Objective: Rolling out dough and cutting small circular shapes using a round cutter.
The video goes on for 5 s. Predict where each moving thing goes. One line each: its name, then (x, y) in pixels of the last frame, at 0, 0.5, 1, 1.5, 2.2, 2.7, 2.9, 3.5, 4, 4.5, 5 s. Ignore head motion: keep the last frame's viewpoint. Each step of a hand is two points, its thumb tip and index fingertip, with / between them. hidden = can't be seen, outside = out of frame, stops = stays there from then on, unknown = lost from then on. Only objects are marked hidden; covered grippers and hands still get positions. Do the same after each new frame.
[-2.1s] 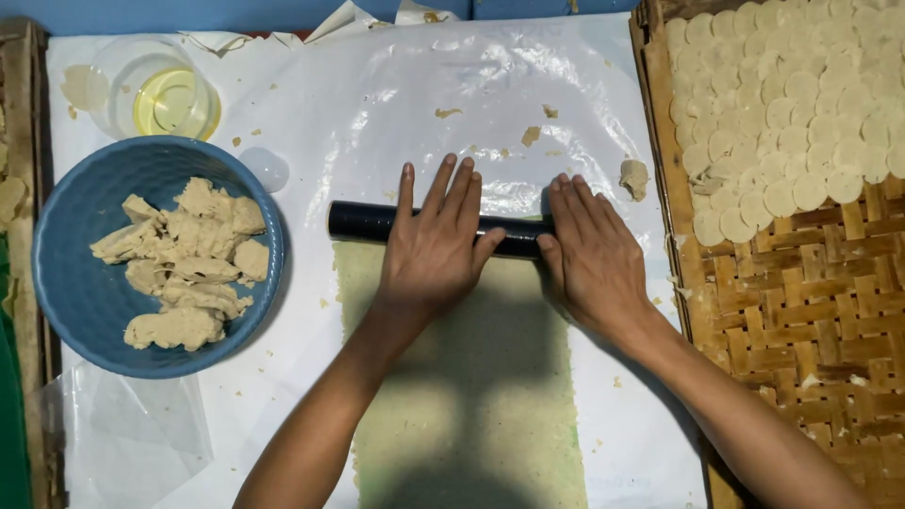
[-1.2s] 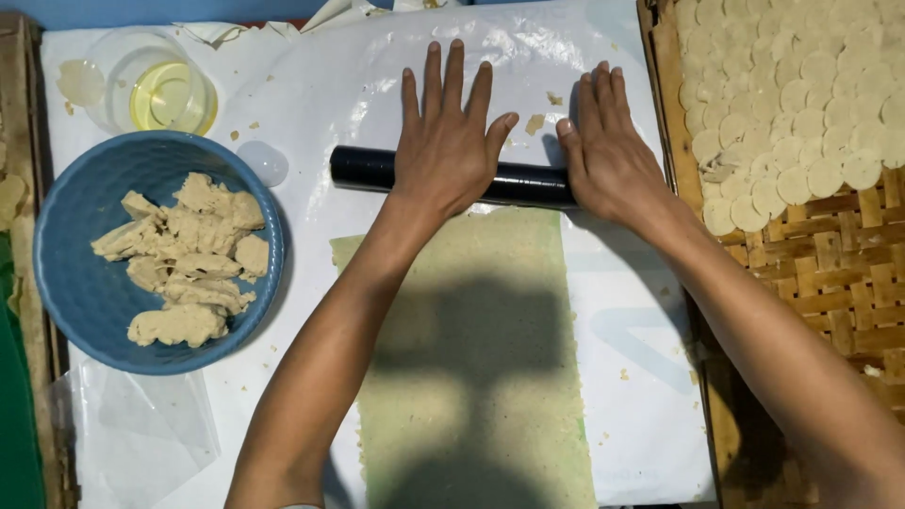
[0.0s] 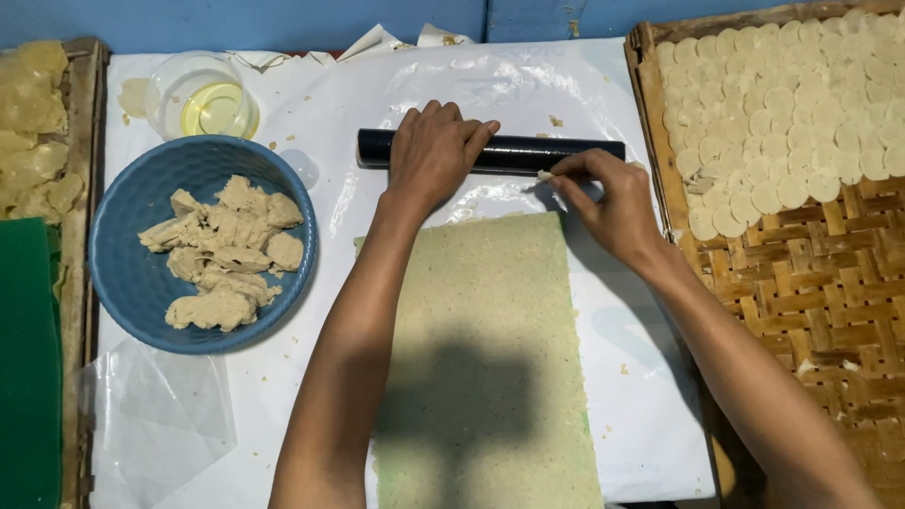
black rolling pin: (491, 154) (493, 159) (504, 234) (491, 226) (485, 173) (490, 157) (488, 157) (491, 160) (481, 144) (470, 169) (470, 169)
left hand: (493, 123)/(473, 152) (502, 174)/(497, 137) (514, 254)/(516, 211) (508, 221)/(486, 178) (491, 164)/(470, 151) (487, 124)/(459, 147) (484, 122)/(457, 143) (490, 131)/(461, 148) (471, 163)/(462, 106) (351, 405)/(327, 394) (373, 423)/(360, 419)
right hand: (556, 179)/(557, 172) (564, 236)/(565, 223) (609, 243)/(607, 216) (555, 213)/(562, 166) (578, 93)/(586, 66) (580, 220)/(573, 208) (589, 184)/(586, 175) (585, 152)/(583, 149) (659, 171)/(658, 163) (622, 188)/(632, 171) (559, 224)/(556, 203)

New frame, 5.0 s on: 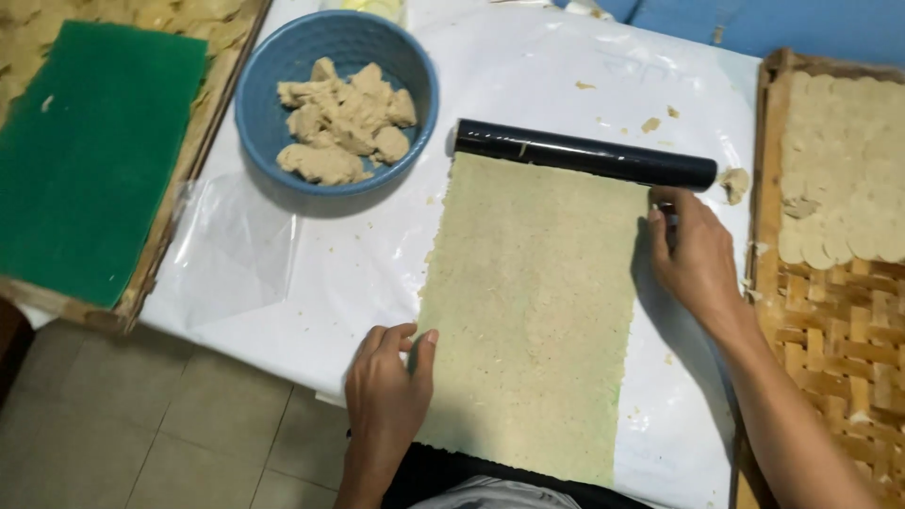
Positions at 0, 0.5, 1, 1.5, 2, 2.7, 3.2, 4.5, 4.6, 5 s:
rolled dough sheet on green mat: (530, 318) (529, 320) (531, 320) (539, 333) (626, 313) stops
small translucent round cutter: hidden hidden (436, 63) (655, 201) (608, 192) (541, 193) (528, 186) (581, 181) (598, 193) (570, 197)
left hand: (427, 338)/(412, 334) (398, 367)/(379, 412) (410, 407)/(402, 415) (424, 391)/(421, 390) (480, 248)/(479, 229) (493, 185)/(516, 173) (492, 183)/(514, 178) stops
right hand: (657, 217)/(659, 199) (608, 181)/(607, 168) (445, 91)/(442, 48) (646, 201)/(672, 185) (595, 200)/(625, 167) (532, 212)/(549, 171) (519, 204)/(538, 166) (574, 191)/(592, 166) (593, 205)/(610, 173) (563, 217)/(583, 182)

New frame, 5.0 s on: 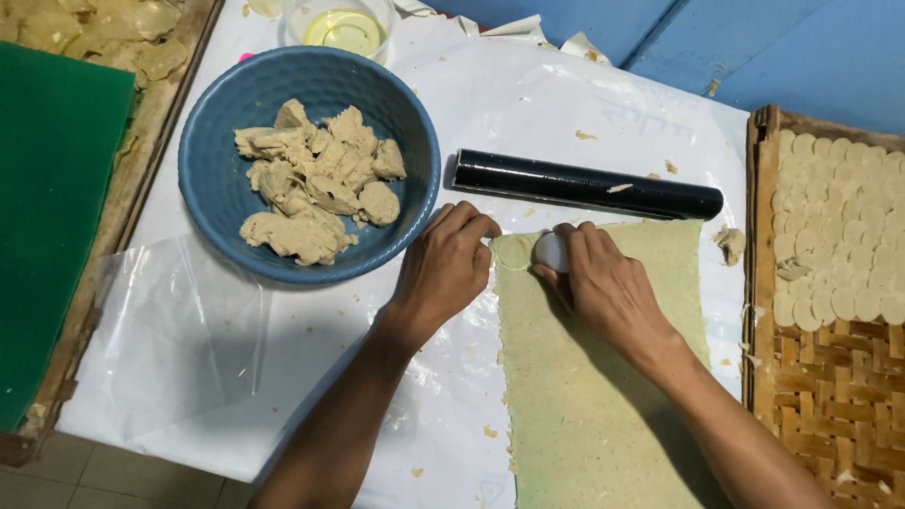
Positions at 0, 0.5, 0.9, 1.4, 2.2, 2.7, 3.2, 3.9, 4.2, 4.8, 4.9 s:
small translucent round cutter: (552, 252) (546, 247) (542, 248) (590, 251) (577, 241) (621, 251) (615, 238) (636, 236) (659, 243) (640, 231) (640, 228)
right hand: (543, 270)/(561, 232) (535, 256)/(559, 234) (532, 262)/(551, 230) (579, 265)/(597, 226) (571, 252)/(585, 229) (614, 266)/(632, 231) (604, 246)/(627, 225) (626, 248)/(635, 221) (648, 259)/(670, 226) (631, 237)/(653, 225) (631, 233)/(651, 216)

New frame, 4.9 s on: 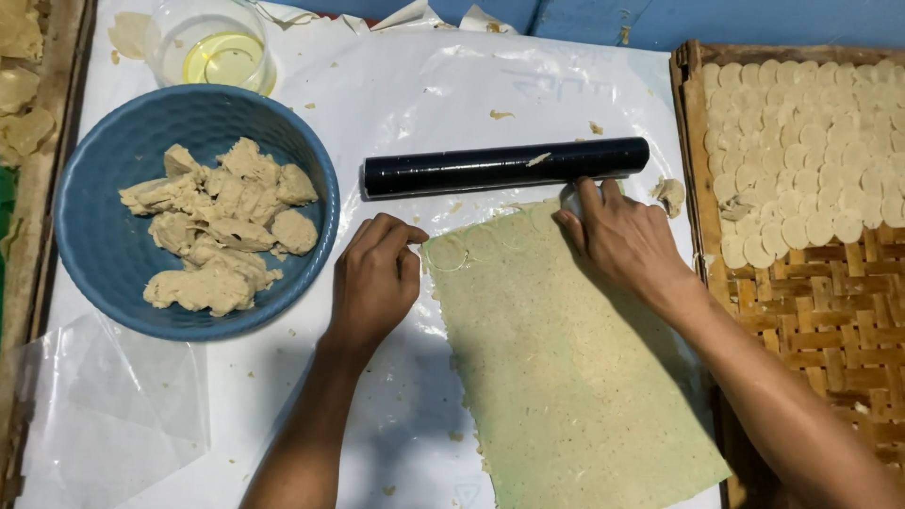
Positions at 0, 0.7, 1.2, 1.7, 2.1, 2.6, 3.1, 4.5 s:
small translucent round cutter: (573, 202) (633, 205) (611, 196) (609, 198) (588, 245) (461, 289) (452, 283) (488, 275)
right hand: (563, 210)/(582, 187) (621, 218)/(643, 182) (601, 204)/(629, 196) (598, 210)/(622, 194) (571, 259)/(593, 219) (455, 308)/(464, 265) (449, 297)/(465, 266) (483, 289)/(501, 256)

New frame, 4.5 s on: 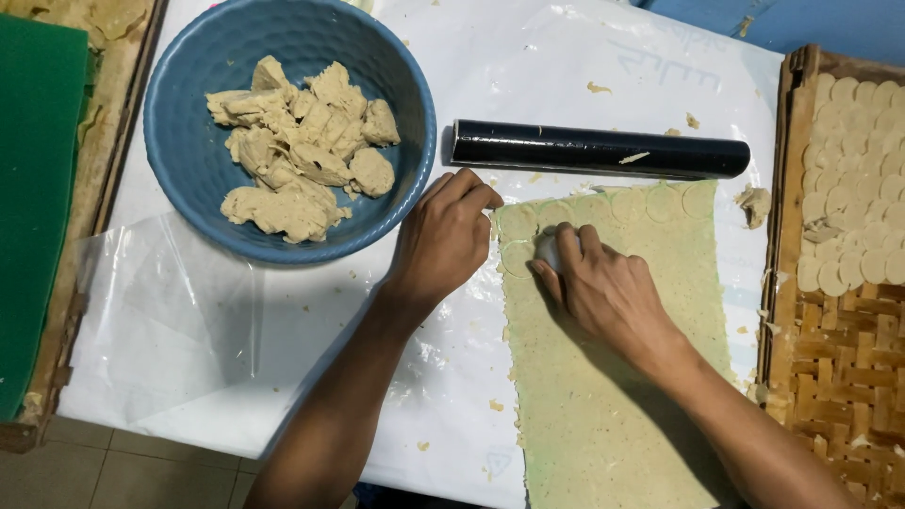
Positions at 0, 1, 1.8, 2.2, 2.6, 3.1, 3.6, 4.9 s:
small translucent round cutter: (550, 250) (597, 261) (584, 238) (589, 242) (628, 243) (615, 234) (618, 235) (653, 232)
right hand: (544, 264)/(565, 234) (591, 277)/(606, 239) (572, 251)/(596, 229) (578, 254)/(590, 225) (624, 257)/(640, 225) (608, 239)/(632, 221) (609, 245)/(623, 221) (644, 236)/(661, 223)

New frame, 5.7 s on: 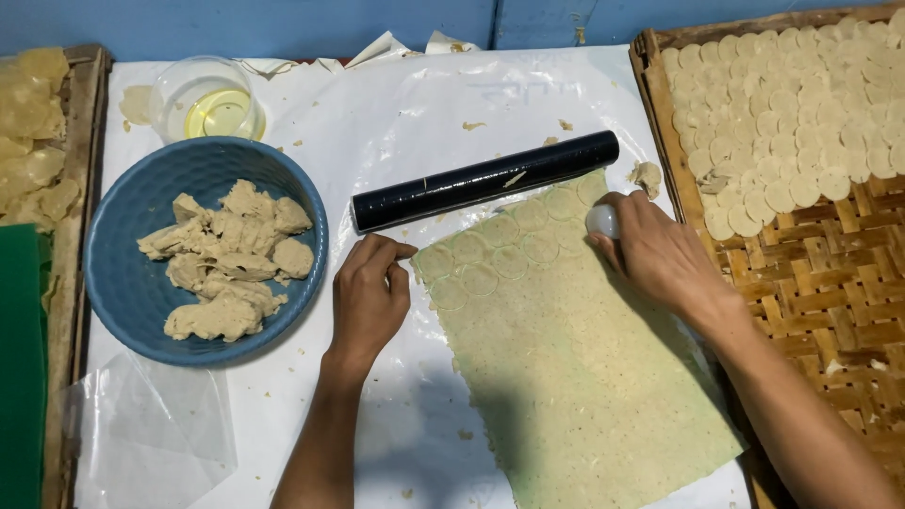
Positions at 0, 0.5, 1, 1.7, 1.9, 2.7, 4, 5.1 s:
small translucent round cutter: (602, 222) (598, 221) (520, 294) (455, 323) (453, 324) (496, 318) (500, 308) (523, 296)
right hand: (597, 233)/(609, 206) (589, 226)/(609, 215) (519, 315)/(524, 271) (447, 335)/(471, 302) (447, 336)/(463, 302) (482, 335)/(498, 294) (490, 323)/(497, 288) (517, 308)/(535, 275)

